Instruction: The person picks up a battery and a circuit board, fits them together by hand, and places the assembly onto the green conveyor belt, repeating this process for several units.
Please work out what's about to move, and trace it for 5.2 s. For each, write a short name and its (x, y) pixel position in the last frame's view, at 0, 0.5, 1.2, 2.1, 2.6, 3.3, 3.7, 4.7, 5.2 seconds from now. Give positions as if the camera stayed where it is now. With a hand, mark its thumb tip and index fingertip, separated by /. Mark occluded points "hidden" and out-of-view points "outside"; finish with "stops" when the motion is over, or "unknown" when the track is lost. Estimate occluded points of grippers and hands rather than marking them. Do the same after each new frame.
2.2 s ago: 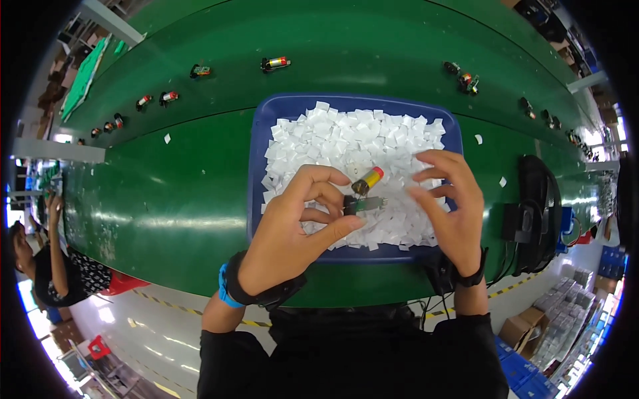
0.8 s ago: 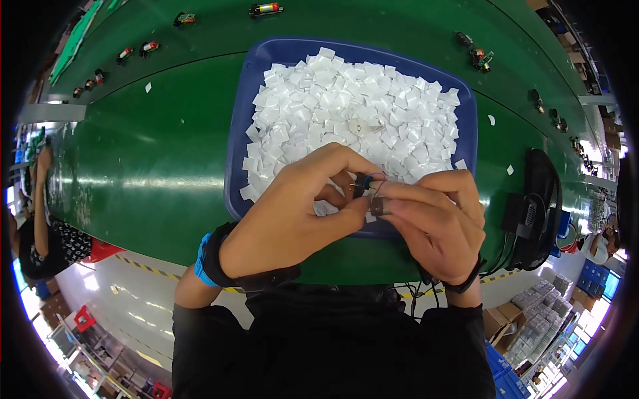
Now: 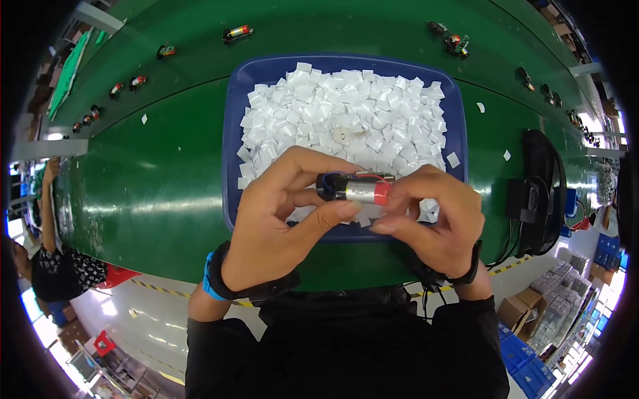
battery and circuit board assembly: (353, 188) (357, 205) (363, 214) (355, 215) (247, 34) stops
battery and circuit board assembly: (458, 46) (458, 46) (458, 46) (458, 46) (458, 46) (362, 154) (359, 166) (366, 164) (396, 172)
left hand: (355, 205)/(351, 165) (351, 216)/(365, 177) (354, 227)/(360, 187) (350, 208)/(364, 199) (301, 10)/(290, 17) (356, 183)/(360, 143) (352, 198)/(348, 152) (354, 183)/(340, 144) (371, 188)/(364, 166)
right hand: (378, 225)/(397, 188) (375, 215)/(378, 197) (376, 220)/(379, 213) (371, 240)/(379, 197) (448, 35)/(452, 27) (384, 185)/(390, 170) (382, 180)/(389, 164) (395, 185)/(398, 171) (394, 191)/(401, 168)

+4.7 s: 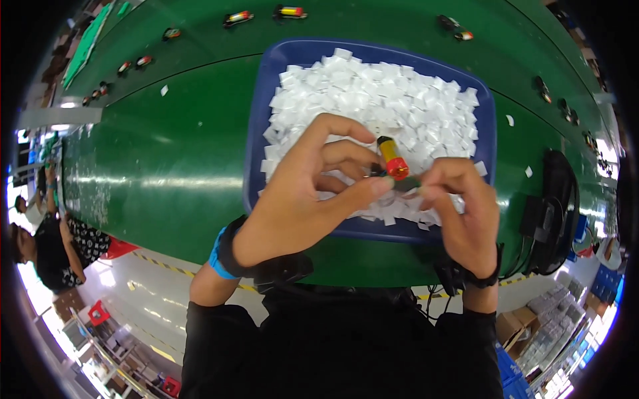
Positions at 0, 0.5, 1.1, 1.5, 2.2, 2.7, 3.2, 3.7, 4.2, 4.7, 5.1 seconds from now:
battery and circuit board assembly: (392, 167) (418, 180) (435, 179) (430, 172) (427, 175) (417, 192) (382, 196) (383, 186) (408, 189) (413, 195) (406, 195)
left hand: (377, 184)/(366, 141) (395, 193)/(390, 168) (402, 202)/(394, 180) (398, 202)/(391, 172) (404, 221)/(401, 182) (403, 224)/(399, 181) (384, 202)/(394, 169) (387, 209)/(398, 173) (386, 205)/(389, 159) (378, 215)/(389, 169) (385, 207)/(393, 167)
right hand: (418, 190)/(423, 177) (416, 197)/(426, 174) (429, 184)/(435, 174) (436, 170)/(434, 160) (440, 171)/(442, 150) (445, 192)/(450, 172) (404, 205)/(409, 204) (408, 189)/(412, 187) (400, 219)/(420, 194) (406, 209)/(410, 185) (399, 216)/(403, 190)

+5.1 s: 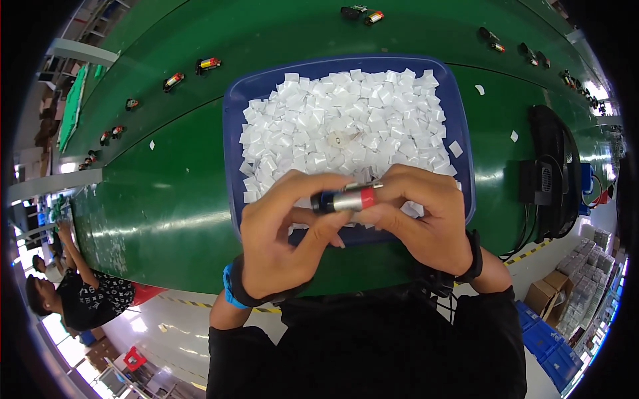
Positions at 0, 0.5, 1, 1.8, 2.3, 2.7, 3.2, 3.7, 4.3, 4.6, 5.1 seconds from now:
battery and circuit board assembly: (344, 199) (300, 64) (242, 50) stops
battery and circuit board assembly: (363, 15) (363, 15) (358, 18) (362, 180) (364, 178) (355, 176) (373, 196) (375, 186) (354, 191) (355, 192) (360, 199)
left hand: (347, 214)/(343, 176) (308, 69)/(303, 82) (266, 18)/(259, 24) (358, 208)/(360, 183) (365, 210)/(359, 185) (348, 193)/(344, 187) (355, 205)/(352, 192) (354, 198)/(359, 174) (354, 208)/(360, 176) (363, 215)/(365, 180) (359, 216)/(348, 176)
right hand: (365, 220)/(362, 194) (396, 60)/(389, 34) (358, 11)/(359, 1) (398, 191)/(392, 185) (387, 201)/(388, 185) (403, 176)/(403, 160) (382, 205)/(377, 181) (390, 200)/(394, 172) (384, 199)/(379, 198) (383, 197)/(378, 193) (379, 228)/(388, 196)

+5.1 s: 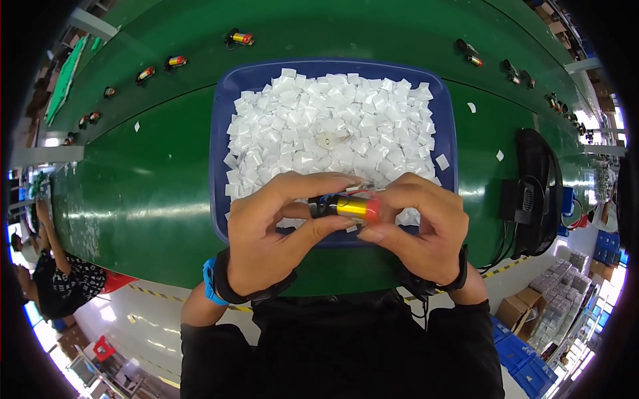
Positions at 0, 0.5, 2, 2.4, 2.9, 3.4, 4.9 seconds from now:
battery and circuit board assembly: (345, 205) (351, 209) (307, 42) (145, 87) stops
left hand: (340, 222)/(333, 180) (341, 226)/(344, 192) (326, 44)/(315, 58) (231, 25)/(227, 24) (97, 226)/(92, 227) (92, 234)/(91, 227) (106, 253)/(100, 246)
right hand: (360, 236)/(373, 204) (367, 220)/(362, 201) (368, 213)/(385, 147) (396, 184)/(408, 139) (386, 204)/(387, 170) (387, 194)/(382, 166) (388, 200)/(381, 171)

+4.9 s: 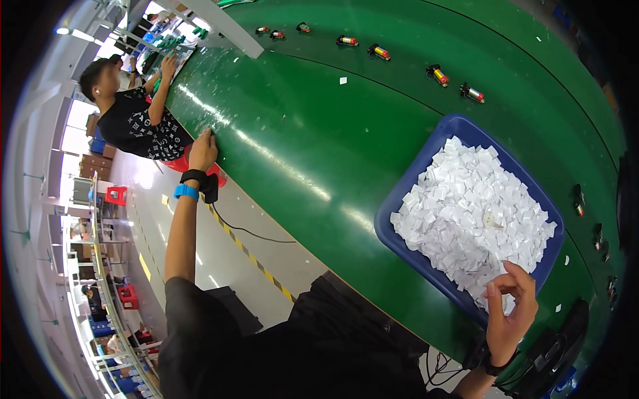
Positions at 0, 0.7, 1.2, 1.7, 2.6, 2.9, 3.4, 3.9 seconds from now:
left hand: (211, 142)/(208, 132) (209, 143)/(204, 138) (196, 134)/(196, 133) (250, 122)/(248, 107) (269, 128)/(261, 113) (258, 146)/(254, 133) (221, 166)/(215, 164) (234, 166)/(232, 148)

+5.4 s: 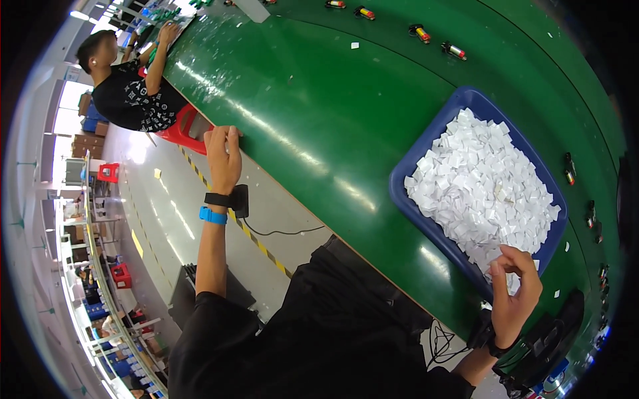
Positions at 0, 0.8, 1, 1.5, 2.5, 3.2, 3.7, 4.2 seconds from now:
battery and circuit board assembly: (569, 169) (569, 169) (569, 169) (567, 164) (525, 204) (526, 198) (531, 192) (525, 178)
small curled white pad: (567, 246) (567, 246) (567, 246) (567, 246) (567, 246) (567, 246) (568, 252) (563, 229)
left hand: (235, 129)/(239, 123) (530, 111)/(517, 145) (570, 140)/(562, 171) (511, 139)/(510, 166) (499, 221)/(501, 215) (503, 214)/(505, 207) (508, 211)/(506, 204) (507, 206)/(503, 202)
right hand: (496, 264)/(504, 247) (517, 256)/(525, 239) (570, 197)/(569, 188) (566, 169)/(570, 168) (555, 293)/(559, 293) (554, 292)/(556, 293) (569, 249)/(572, 250) (563, 234)/(567, 233)

